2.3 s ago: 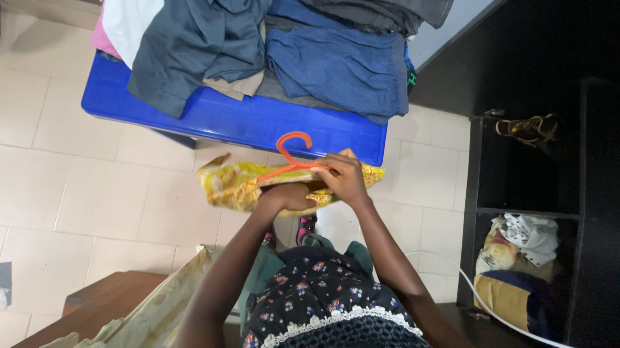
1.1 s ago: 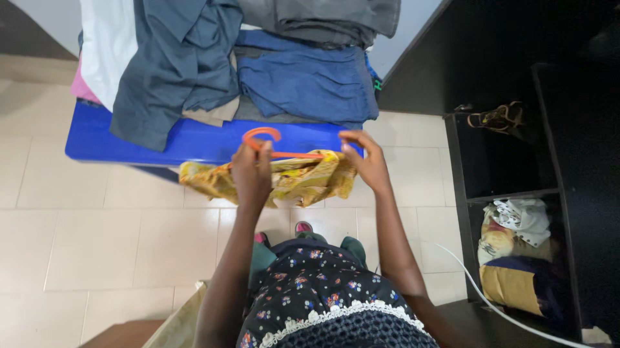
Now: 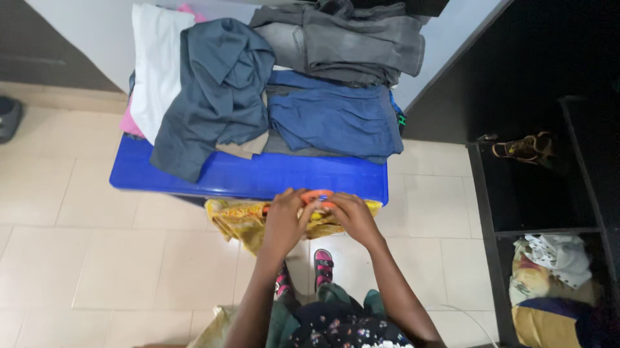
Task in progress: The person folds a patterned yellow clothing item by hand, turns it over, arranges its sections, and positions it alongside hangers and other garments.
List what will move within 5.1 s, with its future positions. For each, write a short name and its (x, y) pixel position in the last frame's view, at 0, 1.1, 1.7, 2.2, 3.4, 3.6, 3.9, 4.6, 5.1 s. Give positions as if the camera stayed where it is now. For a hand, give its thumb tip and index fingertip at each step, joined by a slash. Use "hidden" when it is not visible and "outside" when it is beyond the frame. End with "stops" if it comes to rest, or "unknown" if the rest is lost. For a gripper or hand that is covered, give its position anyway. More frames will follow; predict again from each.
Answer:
yellow patterned shirt: (276, 220) (398, 66) (385, 87) (369, 100) (369, 100) (369, 100) (369, 100) (295, 104) (286, 99)
orange plastic hanger: (310, 203) outside outside (377, 17) stops
left hand: (318, 200)/(318, 192) (323, 97)/(318, 82) (344, 129)/(342, 133) (341, 152)/(350, 154) (388, 115)/(395, 115) (376, 115)/(382, 114) (342, 131)/(347, 129) (319, 132)/(311, 129) (328, 138)/(327, 134)
right hand: (328, 205)/(326, 199) (391, 92)/(394, 85) (375, 83)/(383, 66) (393, 140)/(387, 140) (425, 118)/(418, 119) (432, 104)/(425, 105) (394, 102)/(387, 104) (344, 135)/(341, 122) (342, 137)/(341, 131)

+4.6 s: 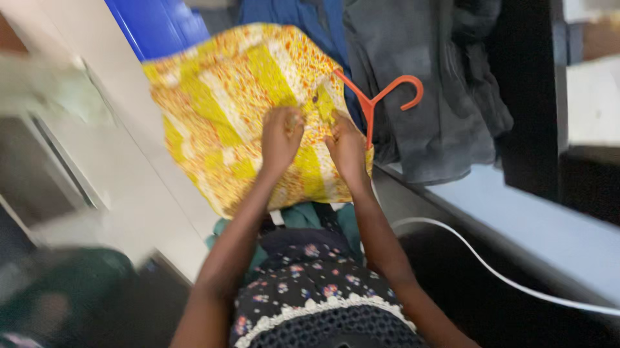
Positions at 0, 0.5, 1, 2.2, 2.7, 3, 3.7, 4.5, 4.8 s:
yellow patterned shirt: (257, 118) (261, 90) (263, 94) (260, 97) (254, 110) (258, 135) (318, 267) hidden outside
orange plastic hanger: (370, 103) (370, 103) (370, 103) (370, 103) (353, 119) (359, 120) (391, 156) outside outside
left hand: (301, 119)/(295, 110) (309, 128)/(310, 124) (308, 126)/(319, 118) (303, 125)/(301, 123) (299, 139)/(296, 134) (304, 136)/(295, 131) (317, 181)/(308, 174) (361, 315)/(344, 305) (300, 342)/(285, 332)
right hand: (327, 137)/(332, 122) (323, 138)/(326, 131) (330, 125)/(334, 121) (311, 126)/(322, 121) (340, 156)/(350, 141) (342, 159)/(363, 132) (389, 158)/(389, 147) (392, 314)/(401, 301) (409, 285)/(434, 263)

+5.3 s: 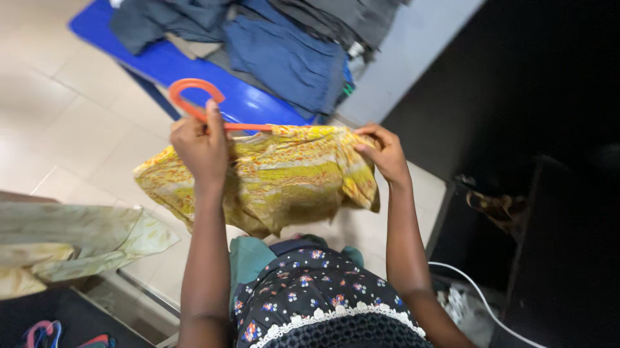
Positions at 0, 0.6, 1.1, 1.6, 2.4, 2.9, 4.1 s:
yellow patterned shirt: (269, 178) (216, 189) (269, 158) (282, 162) (282, 155) (294, 159) (296, 163)
orange plastic hanger: (211, 120) (265, 135) (307, 108) (316, 116) (343, 97) (320, 120) (342, 106)
left hand: (214, 102)/(215, 130) (259, 126)/(249, 138) (185, 137)/(166, 117) (212, 152)/(211, 144) (210, 166)/(200, 159) (205, 158)/(218, 162) (201, 175)/(202, 171)
right hand: (356, 145)/(358, 139) (266, 152)/(265, 143) (315, 116)/(308, 110) (320, 127)/(314, 121) (347, 110)/(344, 103) (331, 132)/(325, 121) (345, 120)/(344, 111)

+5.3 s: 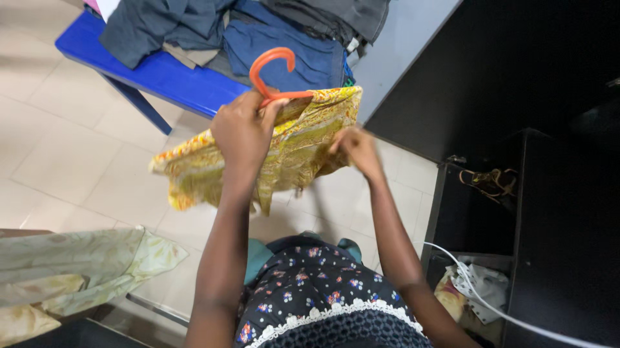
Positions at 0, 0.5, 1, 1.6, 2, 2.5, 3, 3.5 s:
yellow patterned shirt: (276, 150) (270, 151) (263, 162) (264, 141) (259, 143) (244, 156) (247, 175) (293, 190)
orange plastic hanger: (269, 94) (259, 90) (254, 92) (256, 89) (243, 80) (247, 101) (277, 123) (356, 143)
left hand: (286, 102)/(264, 108) (279, 98)/(260, 102) (268, 95)/(255, 98) (266, 95)/(255, 102) (253, 88)/(242, 95) (254, 107)/(244, 113) (280, 128)/(275, 126) (348, 148)/(347, 144)
right hand: (345, 133)/(342, 132) (348, 123)/(340, 118) (344, 137)/(336, 131) (319, 128)/(319, 126) (290, 202)/(278, 180) (258, 161)/(265, 136) (292, 170)/(293, 164) (333, 183)/(329, 178)

